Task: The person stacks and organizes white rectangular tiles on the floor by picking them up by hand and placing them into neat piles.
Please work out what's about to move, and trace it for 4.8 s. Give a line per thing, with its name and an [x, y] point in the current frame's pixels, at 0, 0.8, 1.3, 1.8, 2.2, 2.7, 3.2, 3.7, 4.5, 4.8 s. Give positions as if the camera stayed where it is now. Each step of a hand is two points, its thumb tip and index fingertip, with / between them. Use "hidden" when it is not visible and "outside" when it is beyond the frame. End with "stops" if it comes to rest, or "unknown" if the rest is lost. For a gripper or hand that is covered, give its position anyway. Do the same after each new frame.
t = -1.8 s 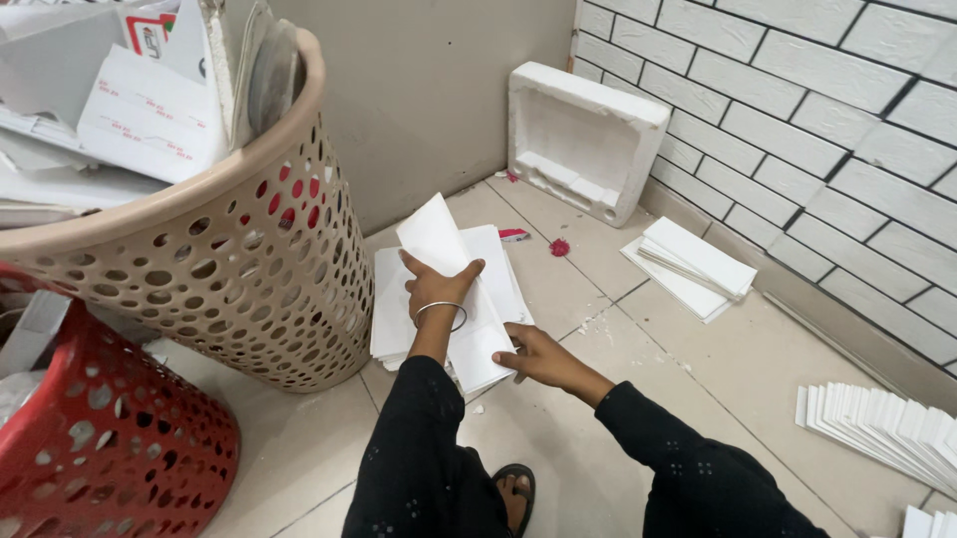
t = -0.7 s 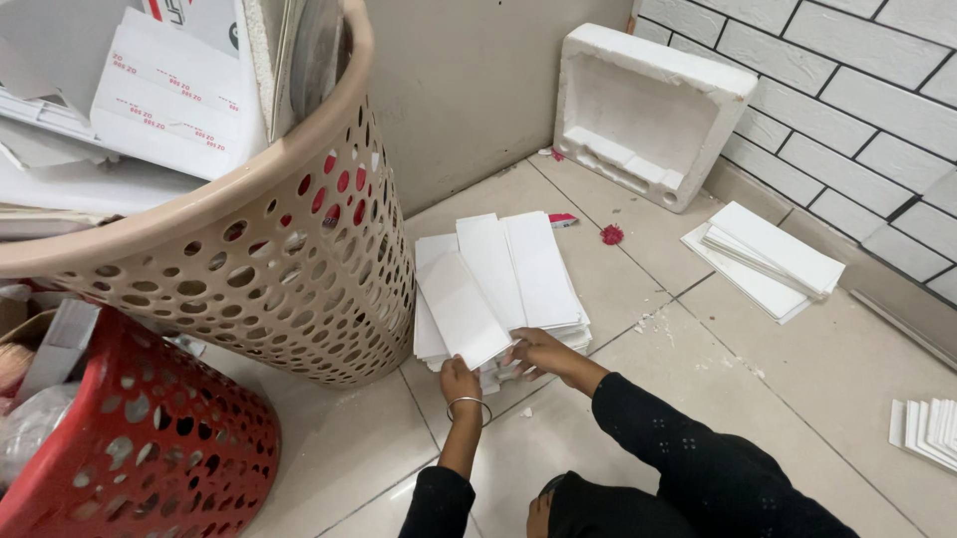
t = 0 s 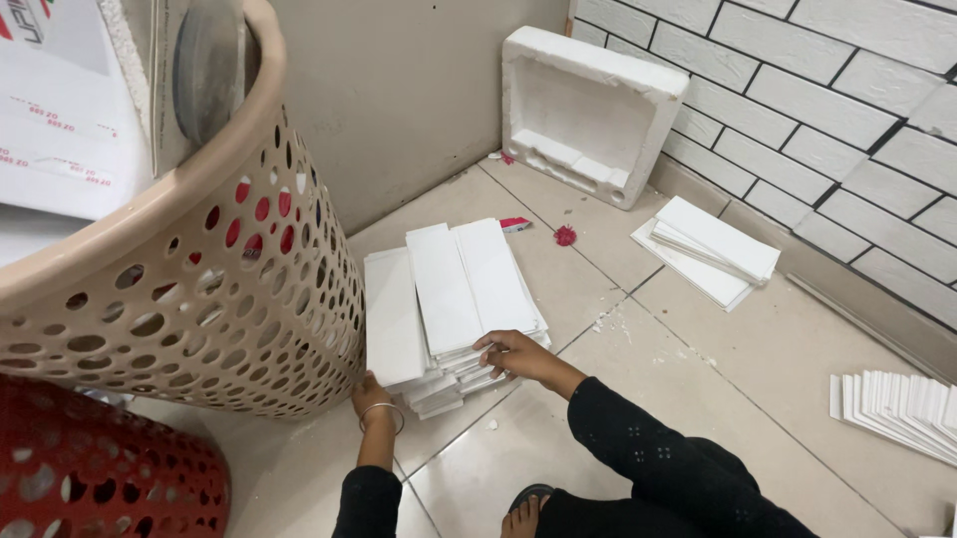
bunch of white rectangular tiles: [393, 317] [396, 309] [387, 303] [416, 309] stops
left hand: [369, 365]/[374, 372] [434, 365]/[370, 353] [427, 357]/[367, 346] [488, 303]/[454, 311] [940, 390]/[919, 358] outside outside outside outside/[946, 519] outside
right hand: [486, 355]/[477, 349] [477, 365]/[471, 357] [476, 371]/[472, 362] [565, 334]/[556, 318] outside outside outside outside outside outside

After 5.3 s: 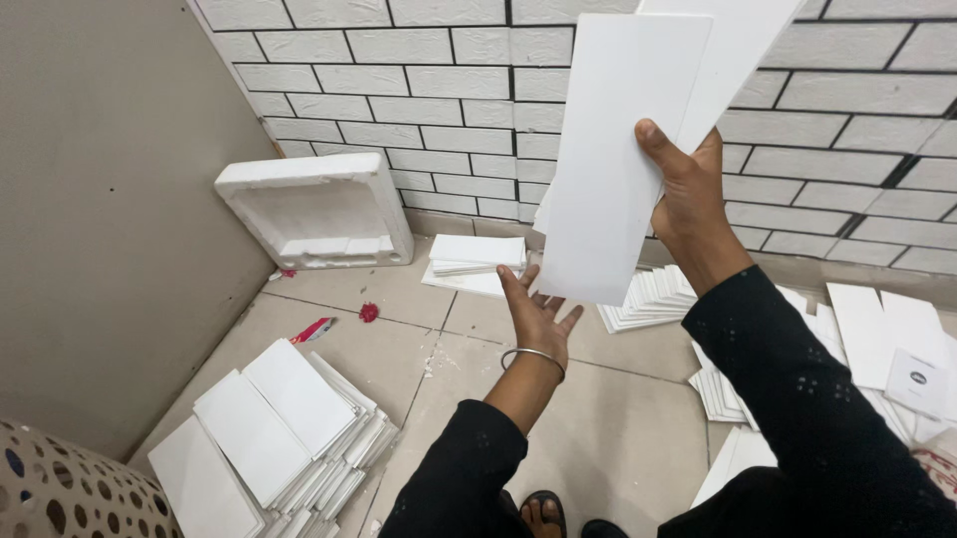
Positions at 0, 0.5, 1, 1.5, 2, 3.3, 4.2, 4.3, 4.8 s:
bunch of white rectangular tiles: [621, 157] [610, 177] [528, 228] [475, 262] [486, 276] [550, 275] [448, 279] [448, 279] [398, 301]
left hand: [503, 268]/[539, 265] [513, 262]/[539, 260] [565, 258]/[481, 247] [489, 255]/[459, 243] [486, 259]/[471, 251] [553, 325]/[517, 247] [403, 267]/[419, 264] [392, 272]/[419, 269] [347, 284]/[384, 277]
right hand: [636, 132]/[643, 109] [607, 182]/[603, 173] [546, 256]/[540, 245] [525, 314]/[507, 260] [529, 332]/[517, 277] [586, 222]/[544, 220] [577, 231]/[524, 227] [593, 212]/[528, 211] [545, 196]/[472, 221]

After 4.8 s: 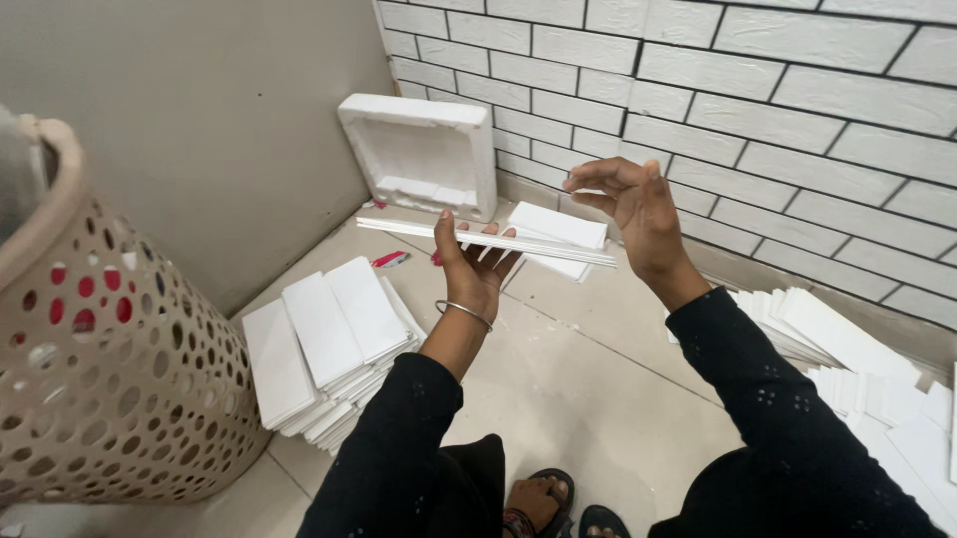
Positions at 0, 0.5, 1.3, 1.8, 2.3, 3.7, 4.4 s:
bunch of white rectangular tiles: [486, 242] [355, 296] [332, 312] [312, 331] [297, 337] [383, 319] hidden
bunch of white rectangular tiles: [771, 486] [771, 486] [771, 486] [771, 486] [771, 486] [771, 486] outside
left hand: [442, 220]/[471, 225] [328, 266]/[369, 265] [349, 414]/[319, 386] [304, 423]/[292, 391] [301, 400]/[252, 382] [679, 339]/[669, 316] outside
right hand: [656, 168]/[573, 183] [433, 269]/[428, 288] [368, 317]/[372, 319] [345, 347]/[353, 325] [339, 370]/[338, 339] [709, 285]/[707, 261] outside

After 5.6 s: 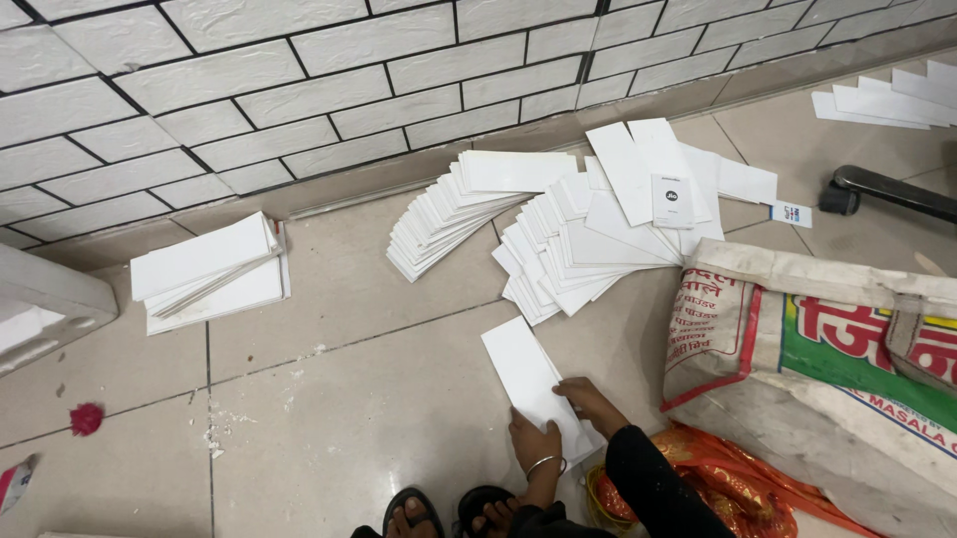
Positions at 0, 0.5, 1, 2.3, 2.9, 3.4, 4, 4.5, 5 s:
bunch of white rectangular tiles: [535, 386] [525, 389] [529, 385] [535, 382] [332, 244] outside outside outside outside
left hand: [554, 421]/[508, 408] [563, 457]/[518, 410] [569, 465]/[520, 408] [572, 442]/[514, 400] [317, 346]/[309, 334] outside outside outside [246, 303]/[251, 304]
right hand: [554, 387]/[556, 390] [548, 410]/[559, 369] [544, 390]/[555, 365] [506, 338]/[504, 320] [280, 244]/[251, 203] outside outside outside [404, 270]/[396, 240]

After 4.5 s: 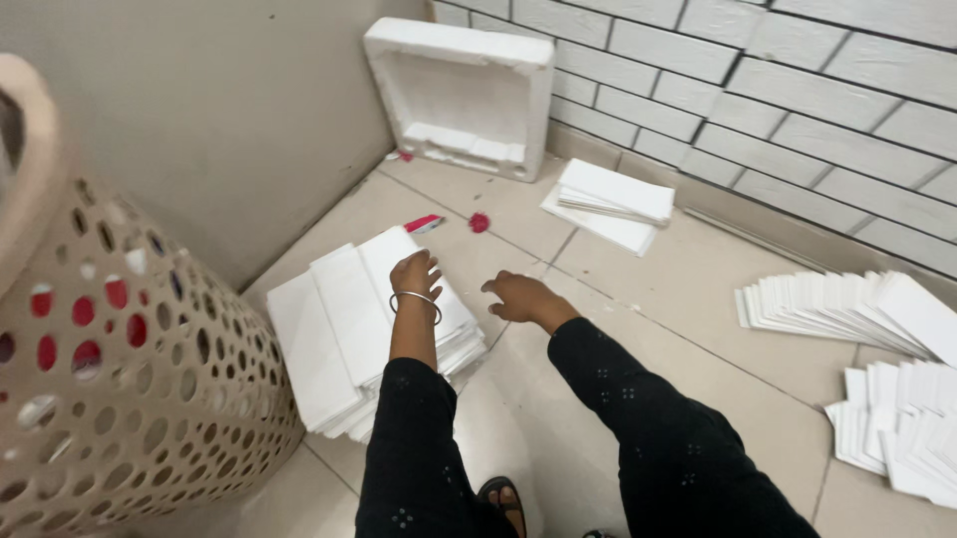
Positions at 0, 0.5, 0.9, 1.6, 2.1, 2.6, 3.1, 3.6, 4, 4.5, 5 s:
bunch of white rectangular tiles: [918, 315] [918, 315] [918, 315] [918, 315] [918, 315] [952, 333] [953, 331] [941, 327] [860, 304] [754, 313] [716, 307]
left hand: [427, 249]/[427, 249] [727, 251]/[716, 253] outside [884, 335]/[869, 341] [862, 319]/[845, 319] [852, 317]/[825, 317] [849, 318]/[823, 321] [857, 314]/[829, 322] [825, 283]/[822, 277] [744, 300]/[752, 286] [750, 314]/[680, 254]
right hand: [495, 310]/[486, 288] [907, 326]/[907, 302] outside outside [900, 353]/[911, 320] [883, 352]/[897, 297] [884, 357]/[886, 296] [889, 355]/[879, 294] [842, 295]/[869, 244] [762, 309]/[762, 301] [722, 327]/[722, 329]

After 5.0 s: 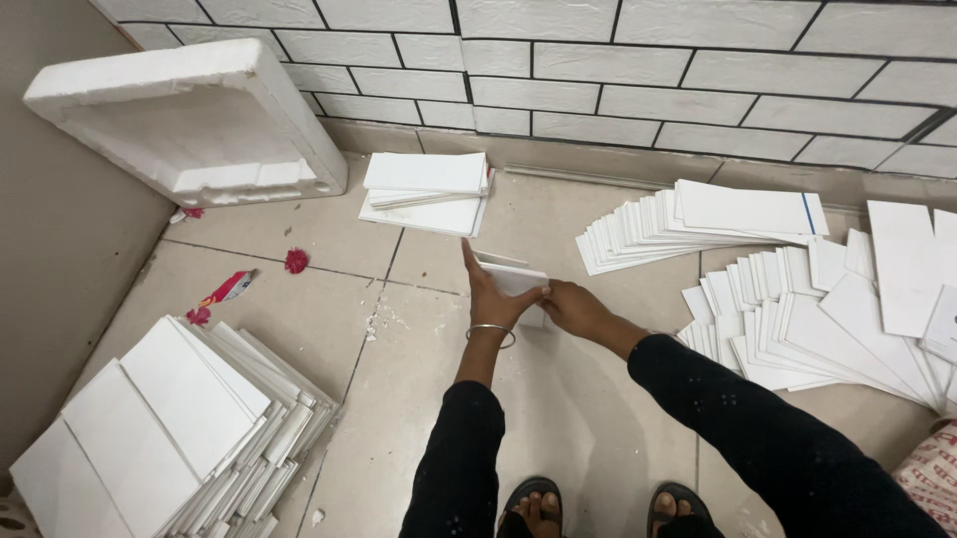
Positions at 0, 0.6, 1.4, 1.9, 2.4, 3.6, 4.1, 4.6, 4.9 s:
bunch of white rectangular tiles: [516, 287] [498, 282] [512, 298] [355, 320] [161, 393] [73, 473] [89, 454] hidden hidden
left hand: [543, 286]/[457, 244] [538, 279]/[445, 257] [536, 306]/[494, 260] [340, 267]/[260, 303] [218, 447]/[241, 425] outside [241, 333]/[224, 323] [677, 327]/[662, 317] [662, 307]/[655, 313]
right hand: [537, 301]/[542, 300] [533, 315]/[537, 298] [539, 340]/[547, 331] [451, 355]/[446, 340] [257, 415]/[261, 407] [427, 349]/[426, 346] [510, 341]/[507, 332] [730, 364]/[719, 339] [740, 304]/[733, 261]

